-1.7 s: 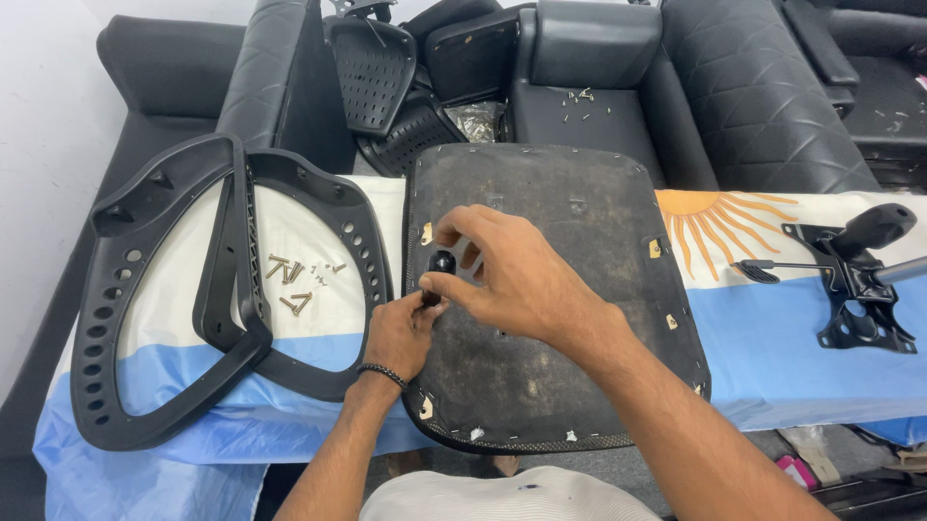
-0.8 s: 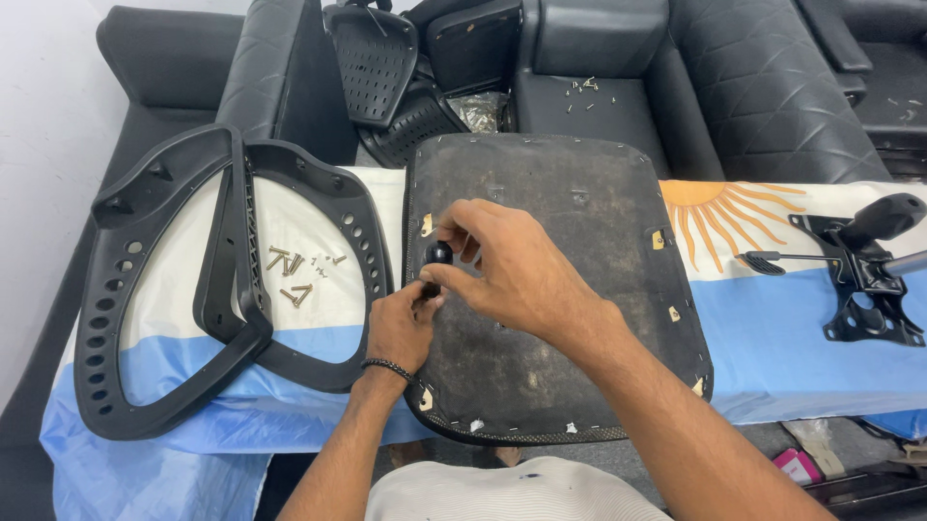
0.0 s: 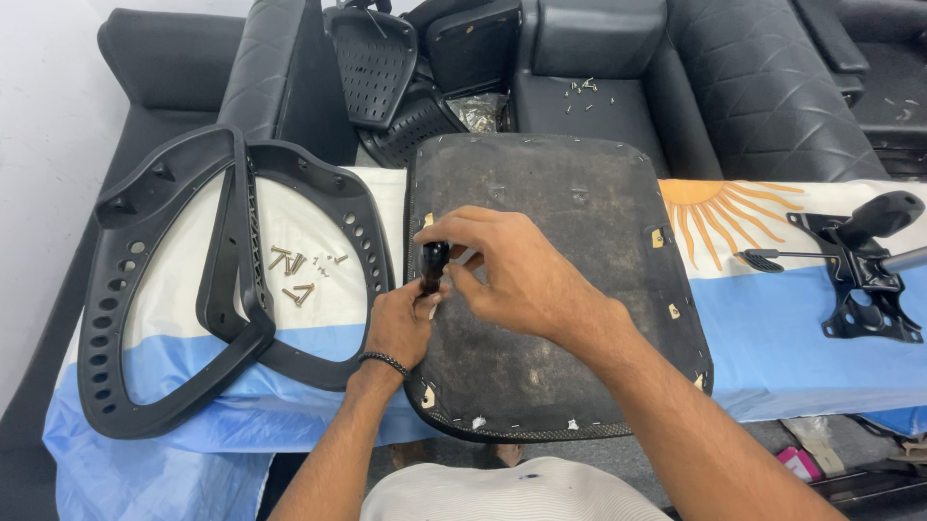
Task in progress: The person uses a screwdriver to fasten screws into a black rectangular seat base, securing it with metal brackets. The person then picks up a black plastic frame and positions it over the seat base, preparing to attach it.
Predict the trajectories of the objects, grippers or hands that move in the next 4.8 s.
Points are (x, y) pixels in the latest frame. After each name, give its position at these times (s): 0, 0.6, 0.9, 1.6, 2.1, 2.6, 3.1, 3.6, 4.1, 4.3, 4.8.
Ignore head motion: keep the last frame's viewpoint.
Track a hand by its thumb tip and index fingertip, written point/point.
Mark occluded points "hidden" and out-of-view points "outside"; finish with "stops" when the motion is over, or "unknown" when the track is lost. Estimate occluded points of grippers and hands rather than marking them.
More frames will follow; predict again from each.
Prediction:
right hand: (450, 271)/(427, 238) (447, 270)/(429, 235) (434, 275)/(444, 237) (437, 278)/(433, 242) (439, 281)/(442, 243) (434, 278)/(448, 244) (436, 279)/(447, 245) (434, 281)/(450, 254) (440, 277)/(440, 244) (439, 279)/(450, 240) (440, 278)/(451, 245)

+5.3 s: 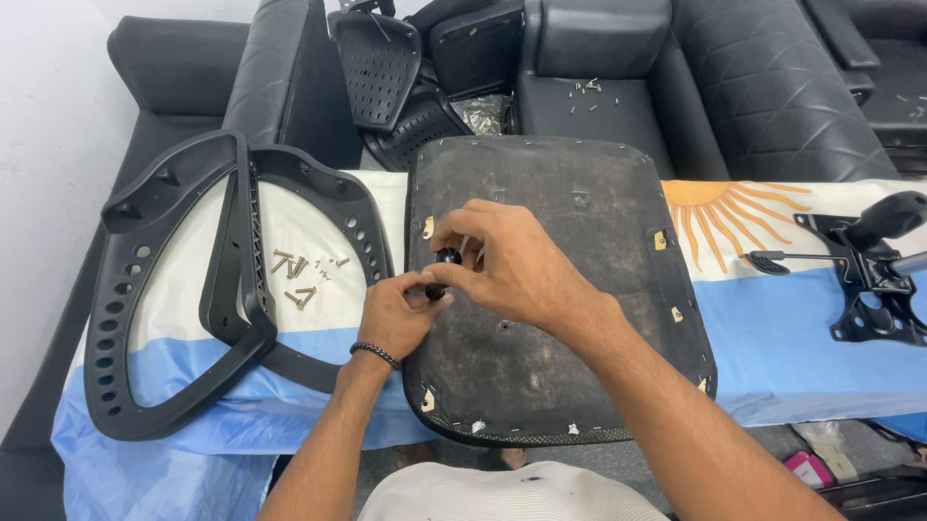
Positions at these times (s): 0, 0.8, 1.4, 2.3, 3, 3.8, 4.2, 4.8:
black-handled screwdriver: (446, 262) (432, 264) (424, 264) (426, 263) stops
left hand: (449, 297)/(442, 282) (440, 302)/(446, 296) (435, 301)/(443, 297) (443, 299)/(437, 291) (437, 304)/(434, 279) (439, 303)/(434, 286) (443, 301)/(433, 280) (443, 296)/(428, 268)
right hand: (432, 274)/(443, 250) (437, 280)/(426, 237) (441, 278)/(425, 237) (428, 277)/(427, 242) (429, 274)/(442, 241) (427, 279)/(428, 233) stops

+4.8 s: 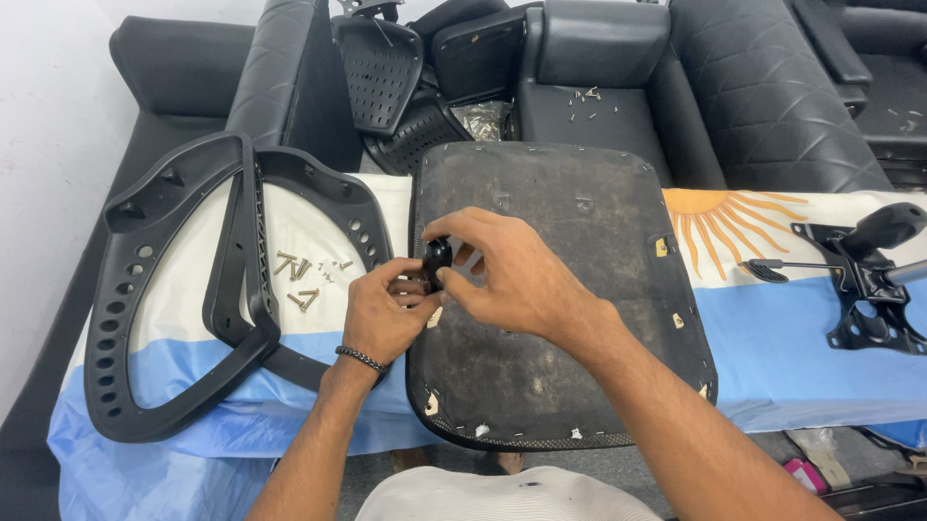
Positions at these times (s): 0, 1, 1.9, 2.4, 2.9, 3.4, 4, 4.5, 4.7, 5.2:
black-handled screwdriver: (436, 260) (439, 258) (444, 262) (442, 263) (443, 286) (431, 306) (423, 308) (438, 303) (449, 303) (439, 304)
left hand: (446, 298)/(431, 270) (450, 297)/(441, 279) (450, 301)/(440, 275) (446, 299)/(438, 273) (426, 326)/(429, 288) (430, 333)/(429, 319) (436, 332)/(430, 312) (442, 332)/(439, 320) (442, 331)/(438, 319) (437, 326)/(440, 318)
right hand: (445, 274)/(435, 238) (435, 278)/(444, 239) (435, 280)/(451, 247) (438, 278)/(441, 247) (452, 285)/(440, 257) (443, 298)/(458, 292) (465, 313)/(463, 308) (451, 306)/(479, 304) (475, 310)/(466, 285) (477, 295)/(486, 294)

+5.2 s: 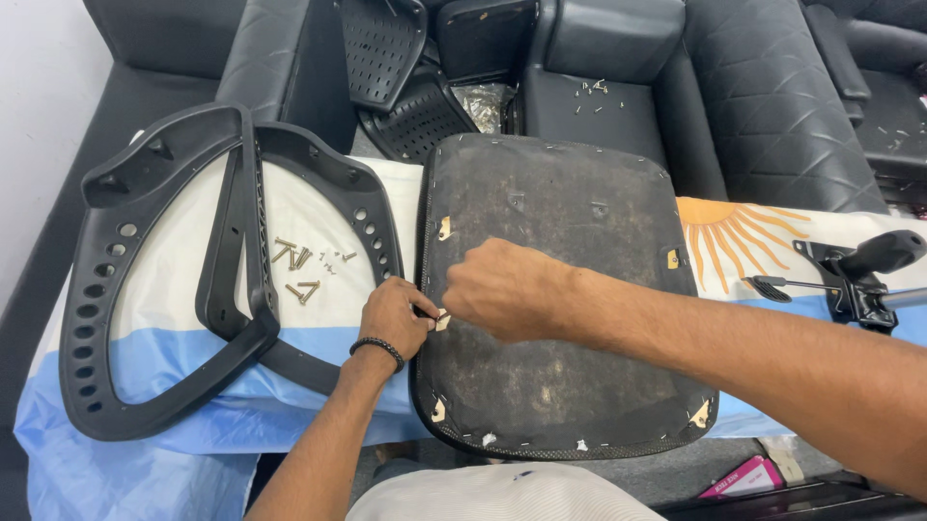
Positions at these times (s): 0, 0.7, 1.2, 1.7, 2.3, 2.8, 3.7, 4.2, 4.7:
black-handled screwdriver: (445, 308) (454, 300) (450, 309) (460, 298) (437, 313) (441, 306) (479, 296) (462, 301) (459, 300)
left hand: (433, 325)/(436, 317) (435, 325)/(433, 314) (429, 320)/(414, 287) (438, 321)/(418, 287) (440, 323)/(421, 287) (439, 316)/(435, 305) (378, 282)/(371, 278) (316, 295)/(311, 280) (316, 284)/(318, 278)
right hand: (485, 302)/(495, 301) (475, 303)/(496, 298) (492, 301)/(495, 303) (481, 306)/(499, 306) (478, 312)/(486, 317) (462, 319)/(470, 295) (483, 320)/(486, 296) (461, 322)/(465, 305) (460, 322)/(461, 307)

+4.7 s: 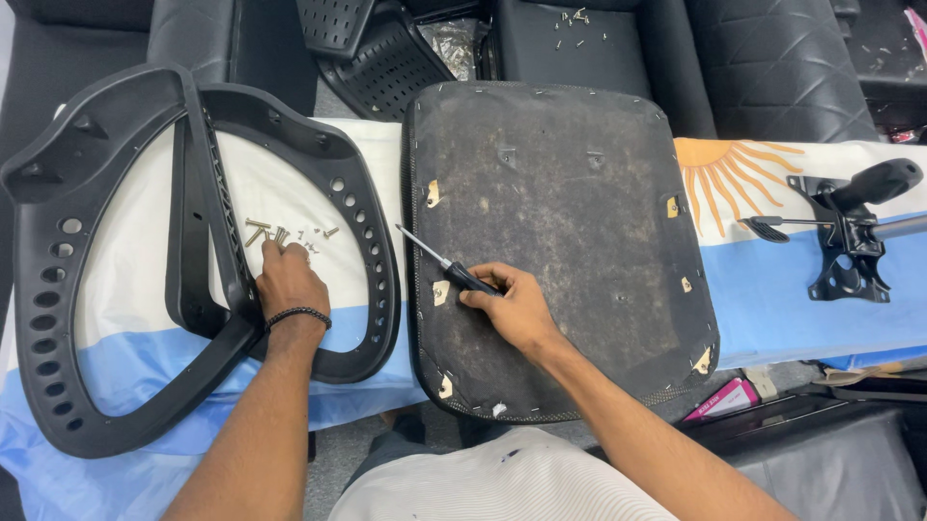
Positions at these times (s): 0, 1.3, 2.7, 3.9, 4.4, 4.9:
black-handled screwdriver: (461, 276) (495, 305) (528, 413) (465, 412) (484, 416) (474, 385)
left hand: (300, 269)/(302, 261) (455, 375)/(453, 365) (435, 377)/(438, 363) (426, 371)/(433, 357) (437, 385)/(442, 368) (434, 383)/(442, 365)
right hand: (464, 300)/(462, 283) (500, 331)/(494, 310) (544, 432)/(528, 397) (456, 411)/(477, 382) (513, 433)/(503, 385) (458, 416)/(494, 370)

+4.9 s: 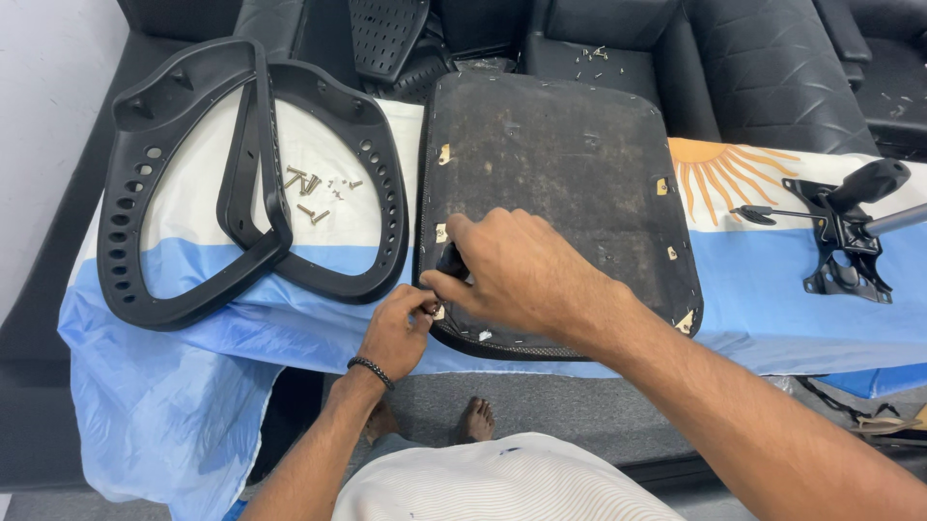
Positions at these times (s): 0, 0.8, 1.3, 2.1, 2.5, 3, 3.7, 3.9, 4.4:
left hand: (431, 317)/(439, 303) (447, 293)/(452, 288) (454, 296)/(450, 277) (454, 302)/(457, 276) (459, 298)/(462, 280) (456, 288)/(455, 262) (445, 292)/(440, 252) (451, 293)/(445, 256) (454, 295)/(452, 258)
right hand: (434, 283)/(470, 257) (460, 277)/(441, 244) (456, 271)/(443, 227) (460, 277)/(471, 244) (466, 274)/(446, 242) (461, 272)/(453, 227) (462, 264)/(447, 229) (450, 268)/(452, 231) (457, 274)/(458, 237)

